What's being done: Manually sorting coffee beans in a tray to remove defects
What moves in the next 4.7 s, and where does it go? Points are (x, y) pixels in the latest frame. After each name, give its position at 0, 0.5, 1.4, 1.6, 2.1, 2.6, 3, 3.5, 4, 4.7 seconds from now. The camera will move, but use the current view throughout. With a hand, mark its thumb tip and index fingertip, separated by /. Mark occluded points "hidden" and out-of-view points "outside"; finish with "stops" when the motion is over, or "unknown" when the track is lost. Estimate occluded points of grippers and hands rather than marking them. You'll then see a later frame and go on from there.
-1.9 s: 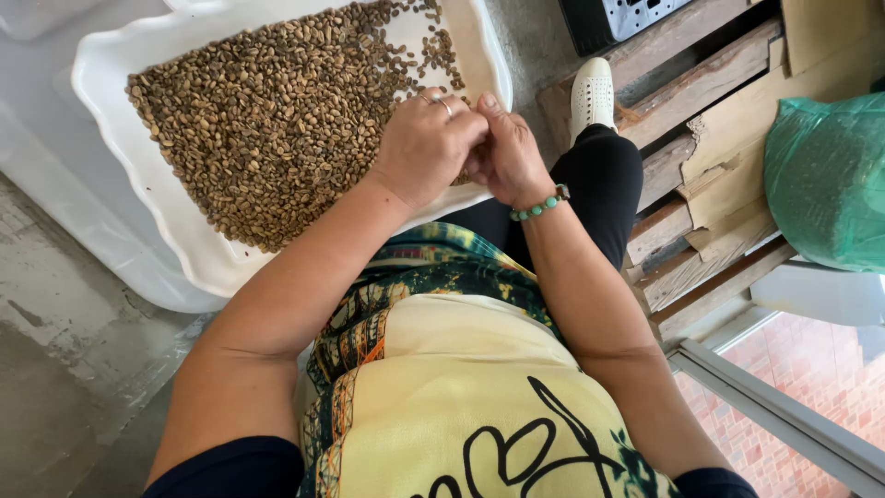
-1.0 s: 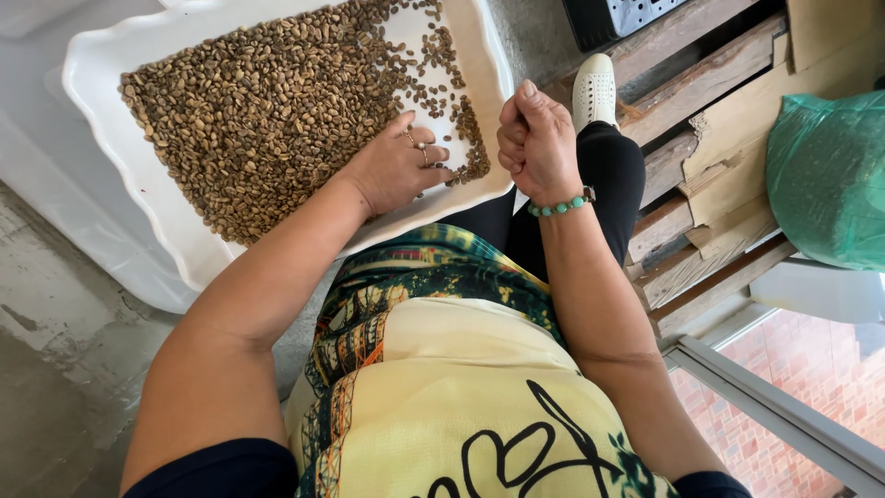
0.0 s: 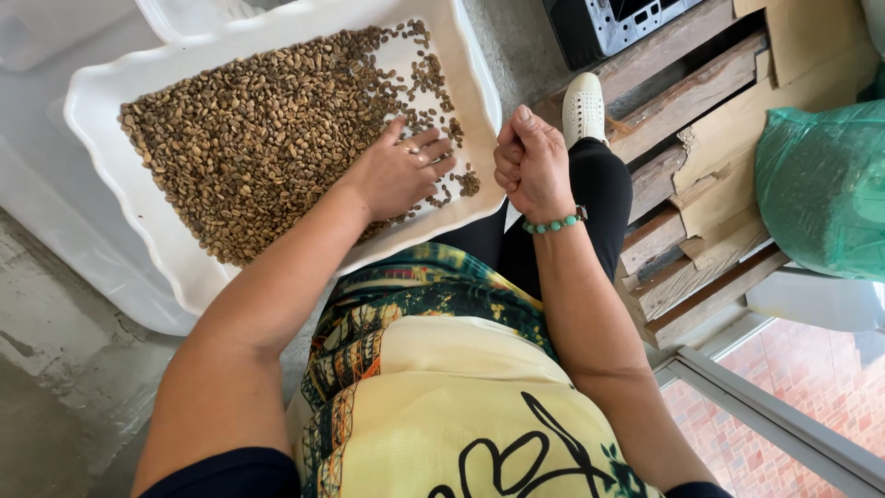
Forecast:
left hand: (444, 190)/(456, 163) (426, 137)/(422, 137) (458, 119)/(449, 122) (481, 130)/(464, 137) (443, 151)/(436, 152) (469, 134)/(458, 144) (475, 154)/(470, 150) (475, 161)/(470, 170) (419, 163)/(426, 174) (398, 142)/(401, 152)
right hand: (521, 107)/(502, 142) (519, 108)/(501, 140) (491, 115)/(482, 139) (484, 102)/(468, 148) (521, 105)/(506, 141) (509, 112)/(495, 132) (525, 100)/(511, 131) (520, 107)/(506, 136) (507, 111)/(493, 142) (412, 124)/(397, 141)

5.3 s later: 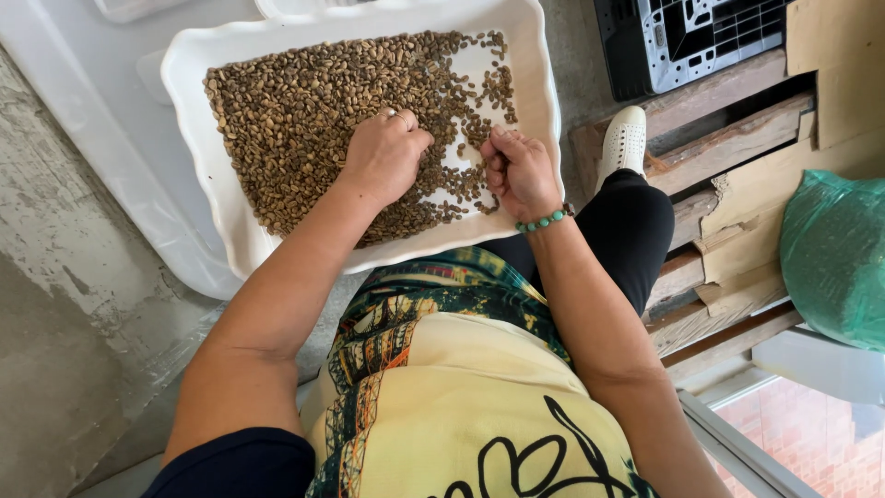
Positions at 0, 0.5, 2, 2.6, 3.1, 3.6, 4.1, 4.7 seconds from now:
left hand: (428, 153)/(420, 153) (433, 146)/(421, 147) (441, 142)/(431, 82) (431, 97)/(420, 79) (468, 142)/(445, 90) (474, 119)/(465, 69) (439, 142)/(422, 78) (439, 105)/(432, 87)

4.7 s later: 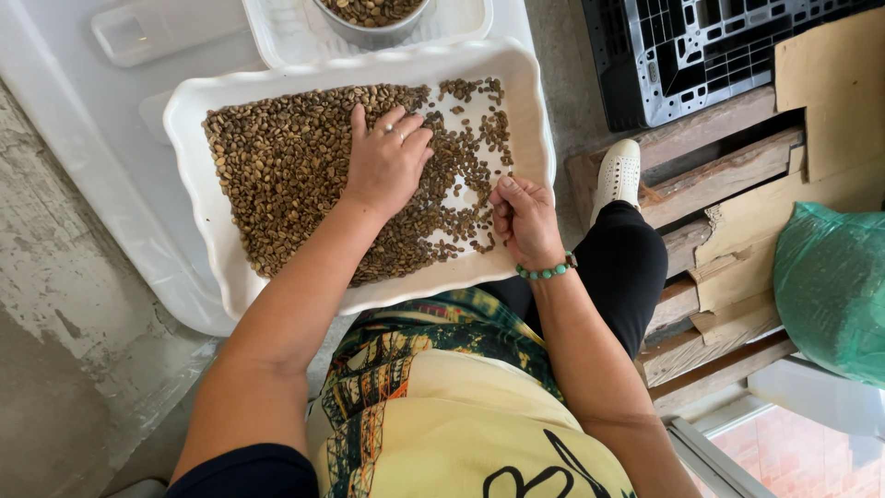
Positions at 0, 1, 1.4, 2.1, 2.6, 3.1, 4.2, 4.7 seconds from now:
left hand: (437, 148)/(429, 130) (441, 143)/(434, 144) (448, 154)/(450, 151) (435, 149)/(434, 149) (384, 90)/(361, 40) (331, 78)/(295, 27) (345, 83)/(317, 75) (346, 87)/(320, 64)
right hand: (504, 175)/(493, 198) (494, 172)/(490, 193) (490, 162)/(474, 174) (493, 159)/(481, 171) (472, 93)/(453, 101) outside (378, 198)/(367, 134) (451, 125)/(471, 84)

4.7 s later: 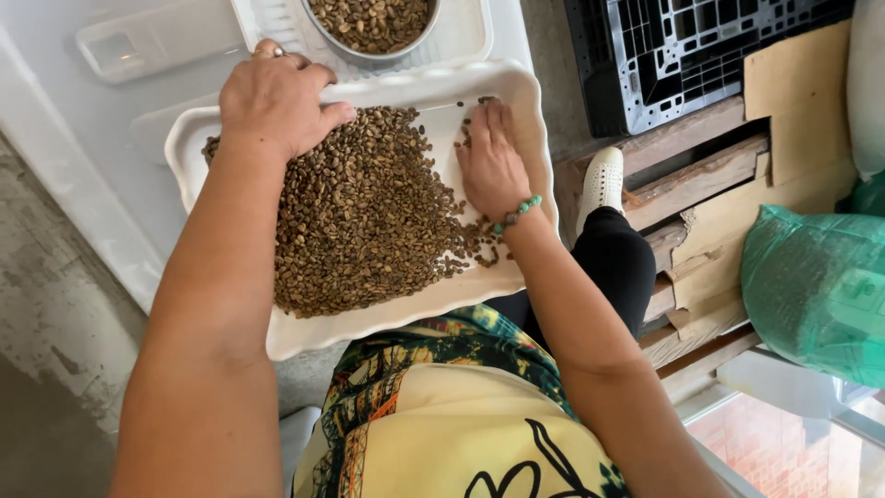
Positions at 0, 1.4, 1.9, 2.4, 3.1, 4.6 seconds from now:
left hand: (356, 110)/(328, 86) (356, 111)/(325, 81) (360, 112)/(325, 85) (358, 111)/(324, 84) (360, 111)/(325, 84) (417, 181)/(411, 181)
right hand: (458, 147)/(478, 106) (414, 145)/(406, 145) (491, 138)/(496, 151) (455, 147)/(455, 154) (449, 153)/(442, 150) (497, 179)/(491, 189)

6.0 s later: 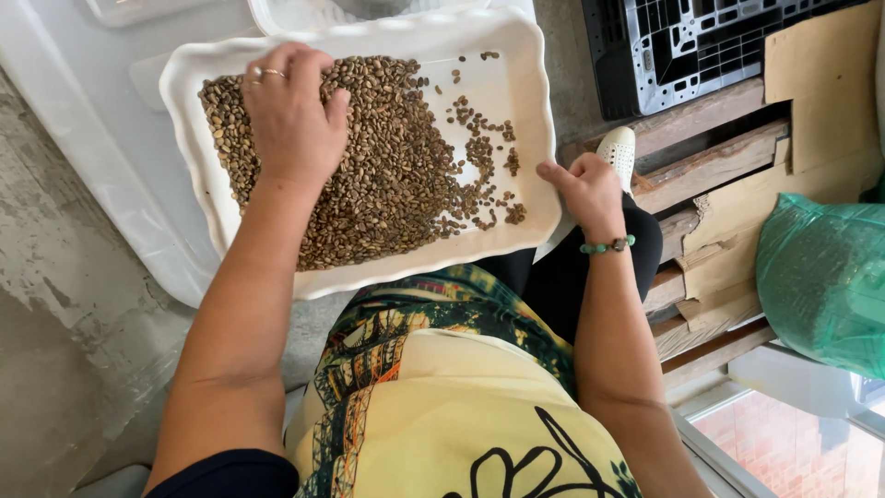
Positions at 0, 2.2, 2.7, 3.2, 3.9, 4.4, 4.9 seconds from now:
white scalloped tray of coffee beans: (362, 152) (412, 148) (396, 162) (452, 154) (605, 239) (564, 213) (477, 174)
metal cup of dark beans: hidden hidden hidden hidden (368, 145) (411, 140) hidden
right hand: (541, 166)/(577, 187) (541, 181)/(545, 166) (529, 212)/(542, 210) (591, 236)/(590, 227) (692, 348)/(695, 320) (669, 317)/(667, 294) (617, 253)/(624, 240)

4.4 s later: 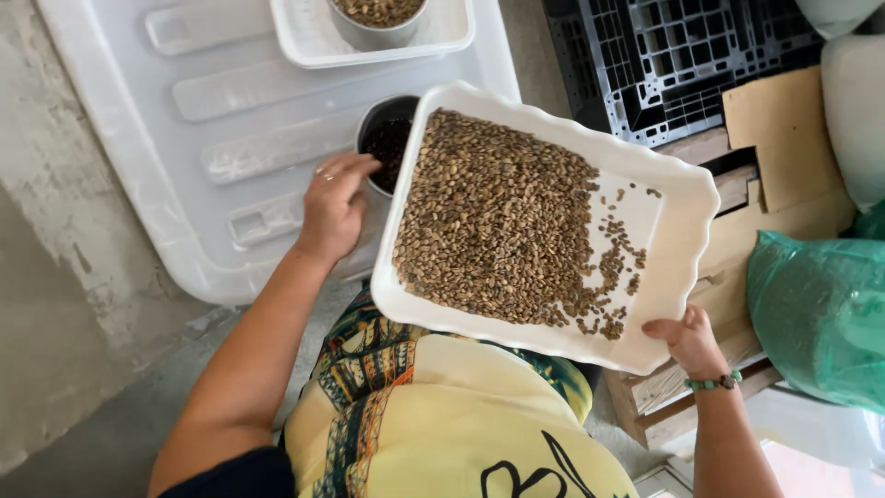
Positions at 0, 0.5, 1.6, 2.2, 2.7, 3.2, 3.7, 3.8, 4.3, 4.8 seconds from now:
white scalloped tray of coffee beans: (539, 228) (452, 183) (410, 193) (422, 195) (412, 191) (419, 181) (422, 185) (423, 185) (422, 183) (413, 180)
small white plastic tray holding a tin of pale beans: (373, 21) (373, 21) outside (378, 17) (368, 13) stops
left hand: (366, 182)/(383, 167) (303, 210)/(268, 153) (276, 27)/(265, 16) (292, 72)/(277, 52) (319, 23)/(293, 47) (328, 62)/(313, 90) (327, 63)/(314, 85) (328, 64)/(313, 88) (323, 65)/(314, 89) (386, 104)/(390, 80)
right hand: (646, 329)/(644, 308) (587, 259)/(593, 249) (561, 220)/(558, 216) (563, 218)/(564, 219) (566, 226)/(563, 223) (602, 143)/(611, 170) outside outside (419, 187)/(397, 147) (444, 125)/(429, 104)

